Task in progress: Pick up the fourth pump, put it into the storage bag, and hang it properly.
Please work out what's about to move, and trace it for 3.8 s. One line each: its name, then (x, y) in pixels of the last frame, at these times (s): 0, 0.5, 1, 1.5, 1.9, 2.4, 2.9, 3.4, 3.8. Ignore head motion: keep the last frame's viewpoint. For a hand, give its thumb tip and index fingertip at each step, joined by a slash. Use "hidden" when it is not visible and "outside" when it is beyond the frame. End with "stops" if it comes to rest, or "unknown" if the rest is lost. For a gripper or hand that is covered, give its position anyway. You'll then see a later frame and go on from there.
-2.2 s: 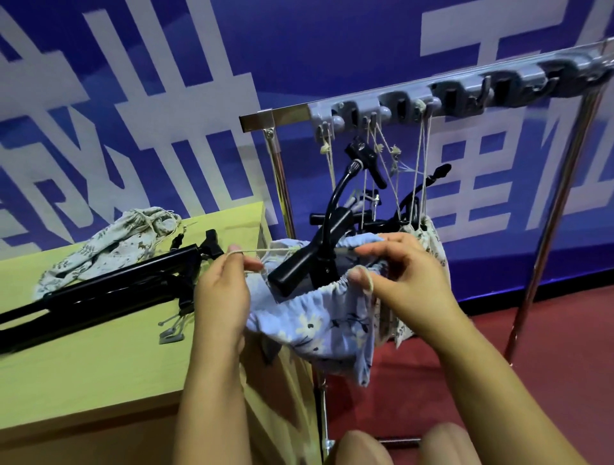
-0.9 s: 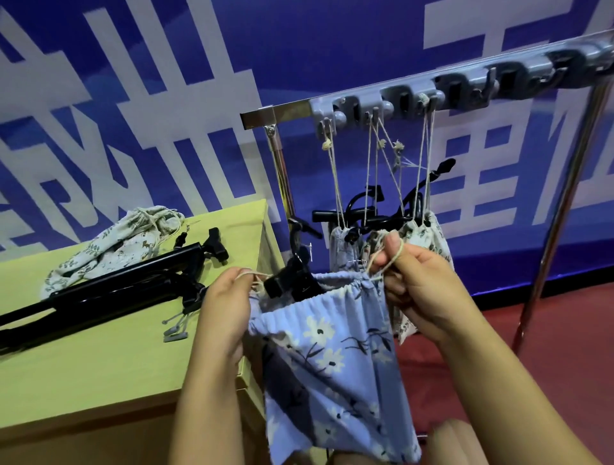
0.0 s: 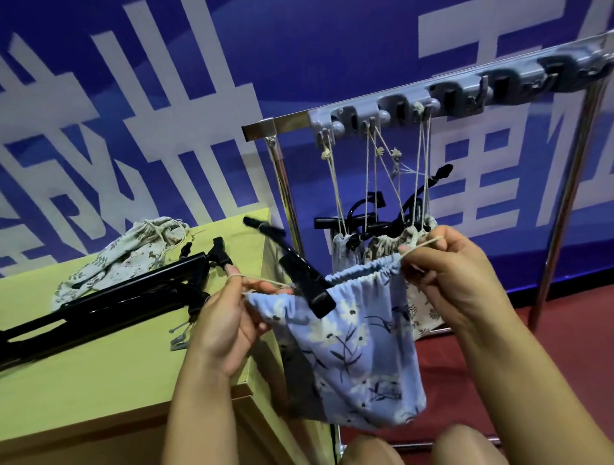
blue floral drawstring bag: (350, 345) (366, 364) (356, 339) (376, 357) (371, 334) (360, 355) (417, 311) (529, 263) (498, 237)
black hand pump: (307, 283) (314, 287) (318, 264) (346, 262) (348, 271) (348, 255) (410, 251) (499, 214) (483, 182)
left hand: (236, 265)/(267, 290) (263, 285)/(270, 271) (237, 263)/(245, 248) (193, 261)/(196, 261) (190, 284)/(186, 283) (185, 217)/(197, 216) (358, 49)/(384, 56) (482, 27)/(513, 10) (498, 40)/(509, 24)
right hand: (403, 255)/(439, 248) (415, 220)/(430, 247) (433, 214)/(432, 232) (509, 200)/(495, 218) (539, 248)/(534, 236) (518, 169)/(516, 172) outside (489, 9)/(481, 36) (508, 48)/(489, 76)

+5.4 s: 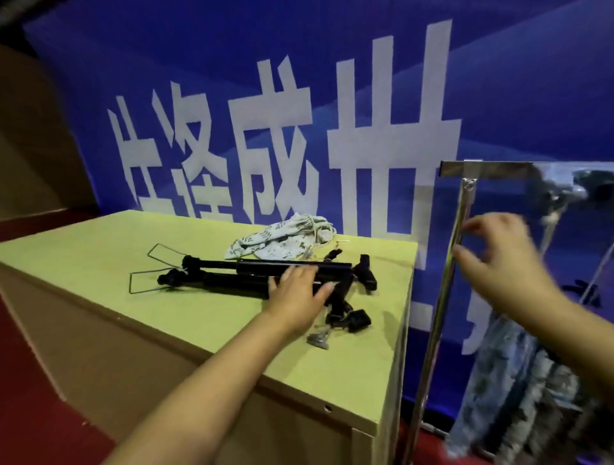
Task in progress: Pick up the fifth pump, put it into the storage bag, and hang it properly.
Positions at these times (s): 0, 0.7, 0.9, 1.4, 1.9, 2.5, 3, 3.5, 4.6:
black hand pump with white logo: (273, 268) (271, 265) (276, 264) (291, 191) (416, 184) (442, 212) (484, 201) outside hidden

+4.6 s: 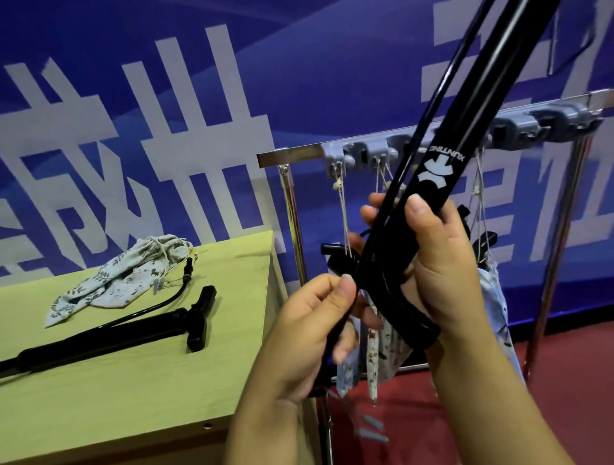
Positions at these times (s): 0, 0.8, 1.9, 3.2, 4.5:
black hand pump with white logo: (460, 134) (508, 205) (390, 349) (366, 381) (292, 320)
left hand: (360, 277)/(357, 302) (348, 290)/(336, 246) (376, 269)/(390, 270) (304, 288)/(309, 264) (200, 261)/(195, 258)
right hand: (407, 202)/(397, 185) (417, 222)/(427, 221) (440, 294)/(425, 329) (323, 303)/(322, 305) (263, 278)/(275, 295)

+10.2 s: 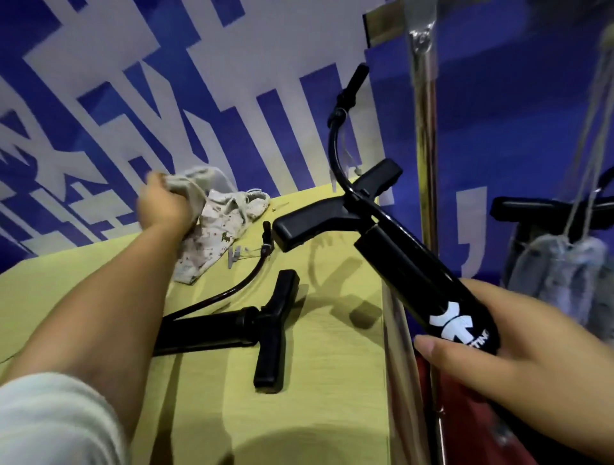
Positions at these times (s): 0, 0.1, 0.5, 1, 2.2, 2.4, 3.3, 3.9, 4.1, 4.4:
white leaf-print drawstring bag: hidden (146, 202) outside hidden hidden hidden hidden hidden hidden hidden

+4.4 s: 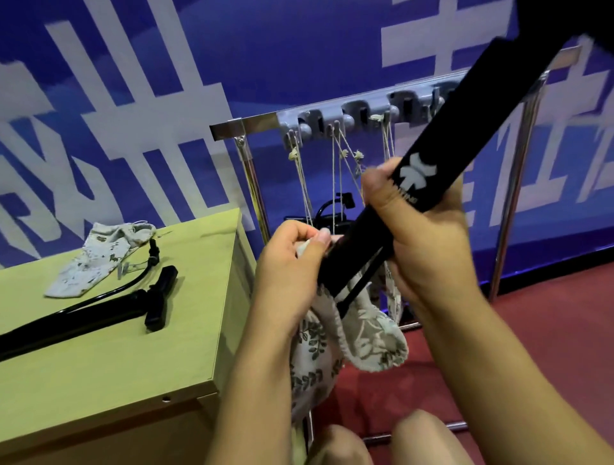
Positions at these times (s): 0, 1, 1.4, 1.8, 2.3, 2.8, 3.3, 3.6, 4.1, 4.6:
black hand pump with white logo: (417, 177) (389, 215) (364, 240) (362, 255) (377, 241) (377, 241) (356, 242) (342, 246) (338, 253) (348, 260)
white leaf-print drawstring bag: (331, 345) (340, 287) (336, 326) (329, 333) (339, 327) (357, 343) (371, 344) (337, 344) (329, 332) (334, 323)
left hand: (331, 225)/(328, 241) (357, 266)/(372, 263) (331, 249)/(337, 245) (267, 250)/(266, 236) (244, 225)/(258, 228) (324, 244)/(325, 210) (362, 284)/(348, 270) (337, 267)/(323, 267) (270, 251)/(246, 224) (286, 252)/(279, 212)
right hand: (359, 181)/(387, 169) (342, 210)/(380, 187) (316, 244)/(323, 246) (328, 254)/(334, 254) (354, 245)/(371, 262) (336, 247)/(348, 246) (315, 250)/(329, 253) (331, 246)/(329, 251) (349, 191)/(321, 228) (342, 219)/(340, 250)

